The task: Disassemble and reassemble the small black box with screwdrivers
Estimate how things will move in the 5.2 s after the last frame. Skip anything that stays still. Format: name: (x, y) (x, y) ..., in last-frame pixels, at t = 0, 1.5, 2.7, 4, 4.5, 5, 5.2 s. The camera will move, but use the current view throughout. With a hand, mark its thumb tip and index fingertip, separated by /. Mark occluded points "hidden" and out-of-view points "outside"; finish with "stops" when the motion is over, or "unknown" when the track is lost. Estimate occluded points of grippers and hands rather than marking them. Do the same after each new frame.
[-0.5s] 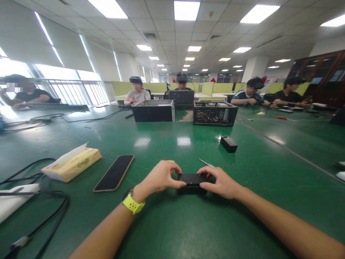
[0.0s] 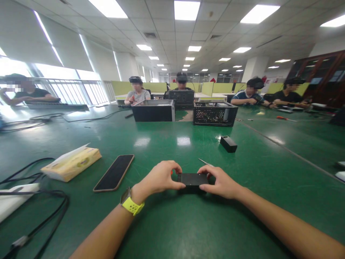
small black box: (193, 181) (235, 139) (254, 148) stops
small black box: (229, 145) (229, 145) (226, 144) (191, 177) (193, 177) stops
orange and black screwdriver: (172, 173) hidden (169, 175) (170, 157) (177, 158) (182, 157) (185, 153)
left hand: (184, 187)/(181, 175) (177, 163)/(170, 165) (186, 188)/(193, 184) (155, 143)/(154, 145) (175, 156)/(168, 148) (181, 155)/(178, 145) (185, 147)/(182, 136)
right hand: (201, 187)/(198, 176) (243, 140)/(247, 136) (229, 147)/(231, 146) (200, 181)/(196, 172) stops

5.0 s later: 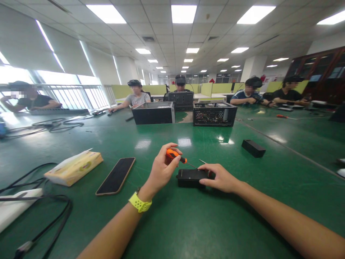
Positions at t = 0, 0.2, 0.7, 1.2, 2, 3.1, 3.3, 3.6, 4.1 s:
orange and black screwdriver: (181, 159) (184, 154) (191, 150) (193, 152) (195, 152) stops
left hand: (180, 157)/(177, 147) (184, 148)/(180, 138) (193, 145)/(194, 137) (195, 146)/(197, 138) (199, 147)/(197, 139) (199, 144)/(199, 136) (200, 144)/(198, 135) (202, 146)/(199, 136) (203, 147)/(198, 138)

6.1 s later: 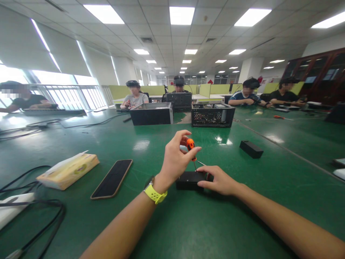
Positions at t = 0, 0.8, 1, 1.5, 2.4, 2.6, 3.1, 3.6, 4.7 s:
left hand: (200, 149)/(192, 135) (197, 147)/(195, 138) (197, 148)/(196, 137) (198, 150)/(195, 139) (190, 148)/(192, 137) (192, 147)/(192, 137) (191, 145)/(193, 137) (191, 146)/(193, 137) (188, 147)/(189, 137)

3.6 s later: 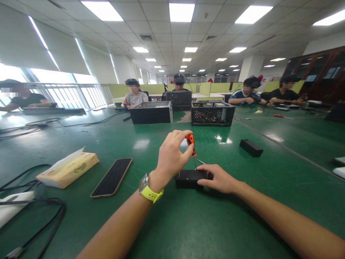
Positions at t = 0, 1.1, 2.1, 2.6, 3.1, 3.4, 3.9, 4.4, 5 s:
orange and black screwdriver: (193, 151) (187, 155) (188, 155) (187, 156) (188, 157) (187, 156) (188, 156) (187, 156) (185, 157)
left hand: (191, 145)/(193, 135) (188, 146)/(188, 135) (190, 147)/(190, 136) (192, 145)/(189, 138) (194, 145)/(192, 140) (191, 145)/(191, 140) (194, 146)/(192, 141) (189, 145)/(189, 140) (184, 145)/(188, 140)

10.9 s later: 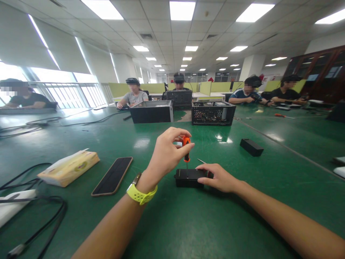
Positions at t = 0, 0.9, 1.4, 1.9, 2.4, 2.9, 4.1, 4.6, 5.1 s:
left hand: (193, 145)/(191, 139) (190, 146)/(193, 137) (191, 145)/(193, 138) (187, 144)/(192, 139) (187, 145)/(190, 139) (187, 144)/(188, 138) (184, 146)/(178, 143) (186, 146)/(187, 141) (186, 144)/(189, 141)

